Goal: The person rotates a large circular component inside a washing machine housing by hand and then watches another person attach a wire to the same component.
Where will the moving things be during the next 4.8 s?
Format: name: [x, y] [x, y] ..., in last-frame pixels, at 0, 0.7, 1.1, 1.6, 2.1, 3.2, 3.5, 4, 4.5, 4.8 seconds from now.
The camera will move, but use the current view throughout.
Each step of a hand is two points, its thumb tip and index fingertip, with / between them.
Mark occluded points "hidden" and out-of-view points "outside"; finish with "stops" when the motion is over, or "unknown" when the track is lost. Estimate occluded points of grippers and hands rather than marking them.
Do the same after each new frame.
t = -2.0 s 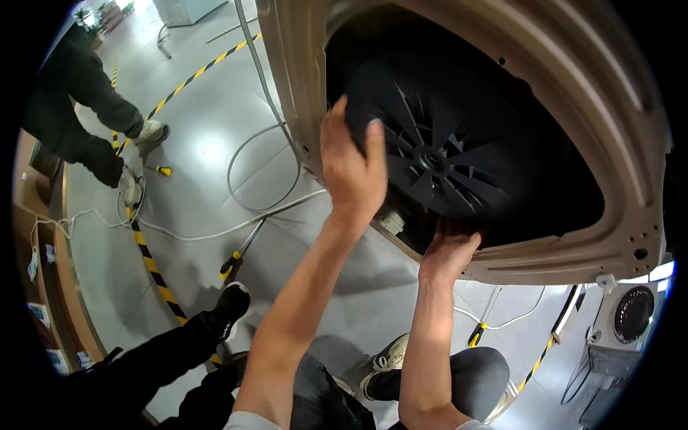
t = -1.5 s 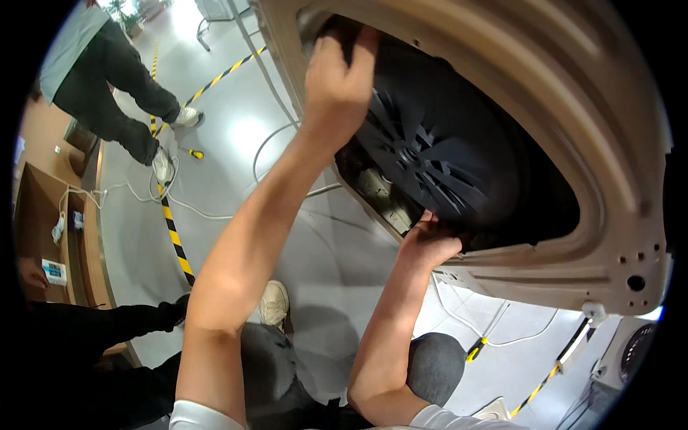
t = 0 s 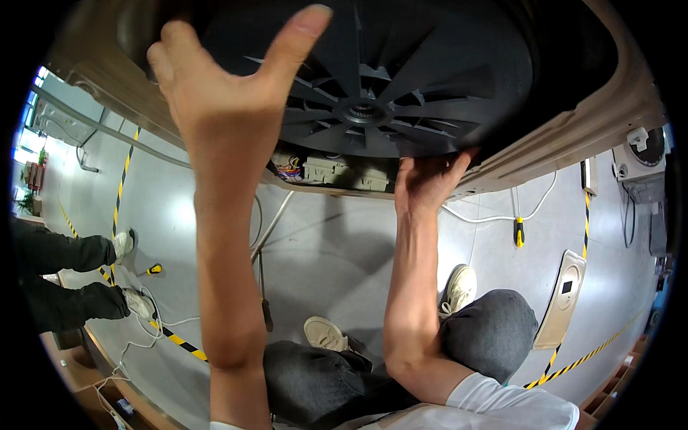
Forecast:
large black ribbed rotor disc: [362, 111] [364, 102] [374, 104] [382, 103] [385, 110] [353, 106] [350, 112] [353, 114] [362, 111] [355, 106]
left hand: [319, 31]/[198, 23] [262, 11]/[216, 13] [218, 36]/[225, 42] [217, 24]/[220, 30] [216, 27]/[216, 26] [197, 12]/[191, 27] [236, 13]/[198, 50] [296, 27]/[184, 54] [315, 35]/[185, 40] [322, 41]/[194, 26]
right hand: [473, 150]/[450, 121] [467, 142]/[439, 120] [463, 133]/[436, 120] [492, 133]/[466, 104] [490, 134]/[466, 109] [482, 132]/[463, 108] [476, 135]/[458, 107] [477, 140]/[464, 113] [481, 146]/[456, 119] [438, 124]/[420, 138]

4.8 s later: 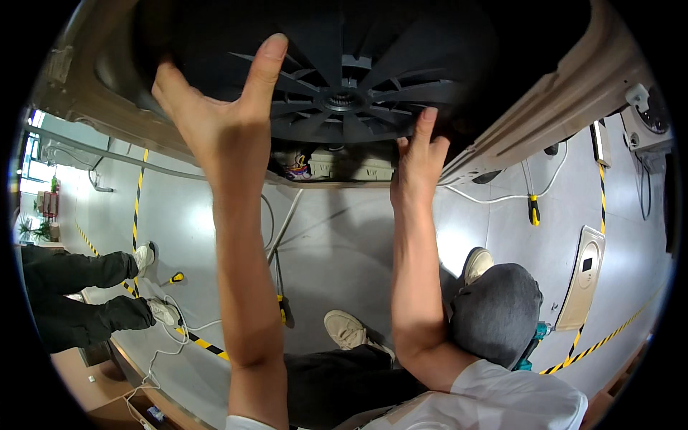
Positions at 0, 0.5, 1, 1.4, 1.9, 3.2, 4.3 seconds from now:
large black ribbed rotor disc: [341, 100] [348, 96] [349, 104] [351, 104] [348, 101] [355, 104] [348, 102]
left hand: [290, 45]/[176, 50] [309, 53]/[174, 50] [304, 55]/[163, 50] [290, 63]/[160, 51] [298, 55]/[192, 50] [306, 58]/[176, 24] [309, 34]/[204, 31]
right hand: [431, 107]/[418, 123] [419, 106]/[420, 121] [419, 112]/[436, 113] [418, 115]/[432, 115] [415, 104]/[434, 111] [399, 126]/[418, 121] [413, 113]/[422, 122]

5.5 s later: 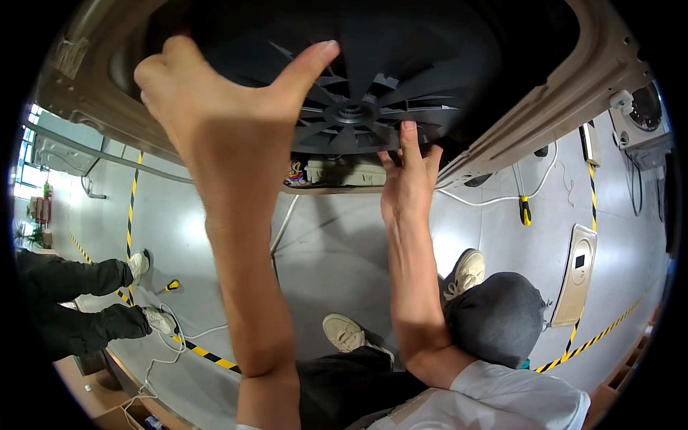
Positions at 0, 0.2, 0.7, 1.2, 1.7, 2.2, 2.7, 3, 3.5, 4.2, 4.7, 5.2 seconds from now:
large black ribbed rotor disc: [350, 112] [347, 116] [343, 112] [345, 116] [348, 114] [346, 114] [346, 114] [352, 111] [362, 120] [356, 118] [349, 115] [348, 117]
left hand: [316, 60]/[182, 48] [293, 68]/[168, 65] [306, 79]/[173, 57] [294, 77]/[165, 65] [299, 75]/[160, 60] [306, 68]/[171, 53] [304, 68]/[177, 52] [237, 23]/[211, 42] [208, 43]/[206, 52] [192, 47]/[192, 48] [234, 32]/[194, 61] [316, 46]/[194, 49]
right hand: [409, 122]/[416, 125] [410, 121]/[421, 126] [399, 118]/[413, 125] [404, 122]/[426, 125] [409, 119]/[425, 119] [411, 118]/[423, 123] [436, 125]/[424, 117] [461, 131]/[441, 107] [445, 130]/[434, 110] [442, 123]/[432, 105] [439, 130]/[431, 110] [435, 121]/[431, 116]

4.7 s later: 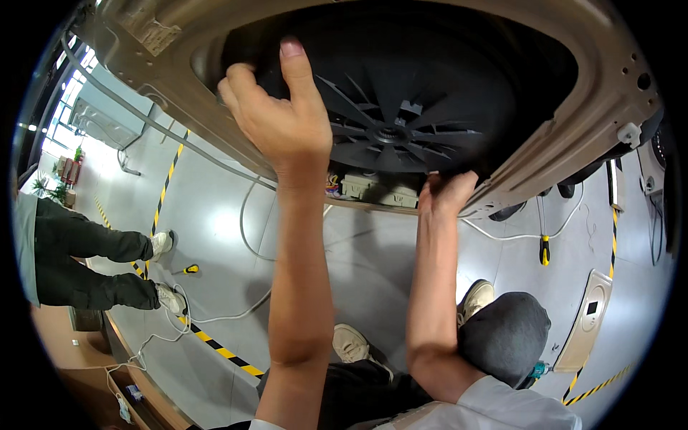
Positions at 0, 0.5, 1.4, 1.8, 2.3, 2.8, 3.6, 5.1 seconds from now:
left hand: [300, 48]/[261, 65] [366, 70]/[263, 55] [312, 111]/[262, 49] [324, 115]/[255, 48] [316, 98]/[251, 44] [320, 104]/[254, 58] [320, 99]/[255, 51] [352, 86]/[246, 54]
right hand: [468, 159]/[462, 140] [462, 148]/[461, 145] [433, 149]/[454, 150] [440, 152]/[451, 155] [448, 151]/[454, 156] [449, 154]/[455, 157] [451, 165]/[460, 160] [438, 150]/[448, 153]

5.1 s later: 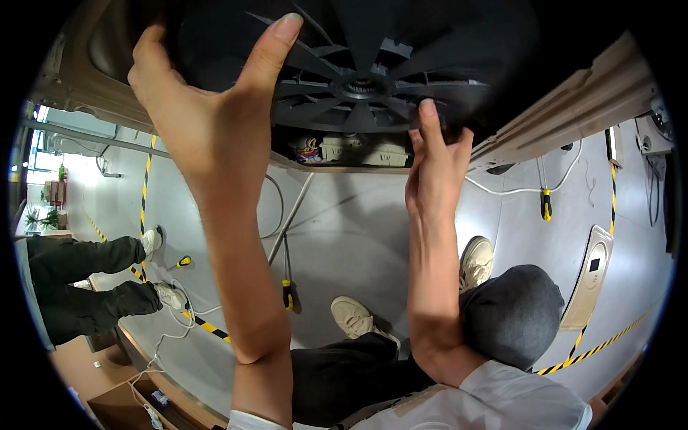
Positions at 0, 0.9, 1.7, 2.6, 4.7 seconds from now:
left hand: [308, 29]/[170, 23] [312, 19]/[172, 22] [312, 4]/[183, 11] [318, 6]/[165, 22] [326, 29]/[176, 30]
right hand: [432, 102]/[445, 104] [451, 96]/[448, 104] [474, 100]/[445, 93] [464, 98]/[454, 104] [459, 102]/[462, 101]

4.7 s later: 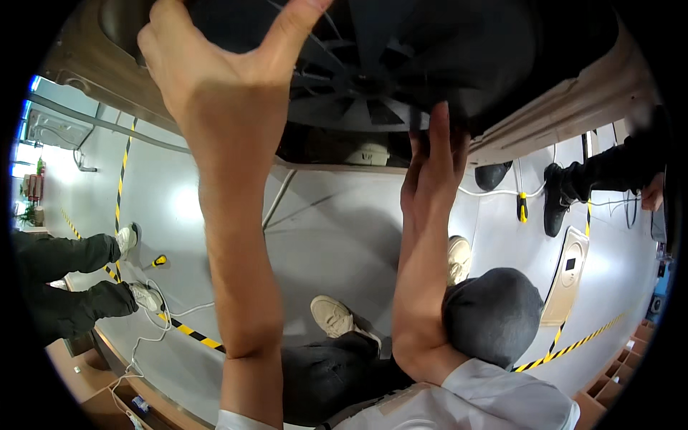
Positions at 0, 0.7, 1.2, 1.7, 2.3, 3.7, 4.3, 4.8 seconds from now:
large black ribbed rotor disc: [364, 82] [364, 72] [357, 68] [365, 72] [367, 77] [356, 65] [355, 55] [354, 63]
left hand: [339, 23]/[188, 6] [359, 14]/outside [316, 27]/outside [313, 36]/outside [299, 49]/outside [220, 25]/[206, 14] outside outside
right hand: [446, 104]/[447, 103] [418, 94]/[434, 98] [414, 96]/[428, 104] [421, 98]/[437, 105] [422, 105]/[438, 105] [486, 93]/[455, 77] [490, 87]/[466, 61] [489, 95]/[460, 70]

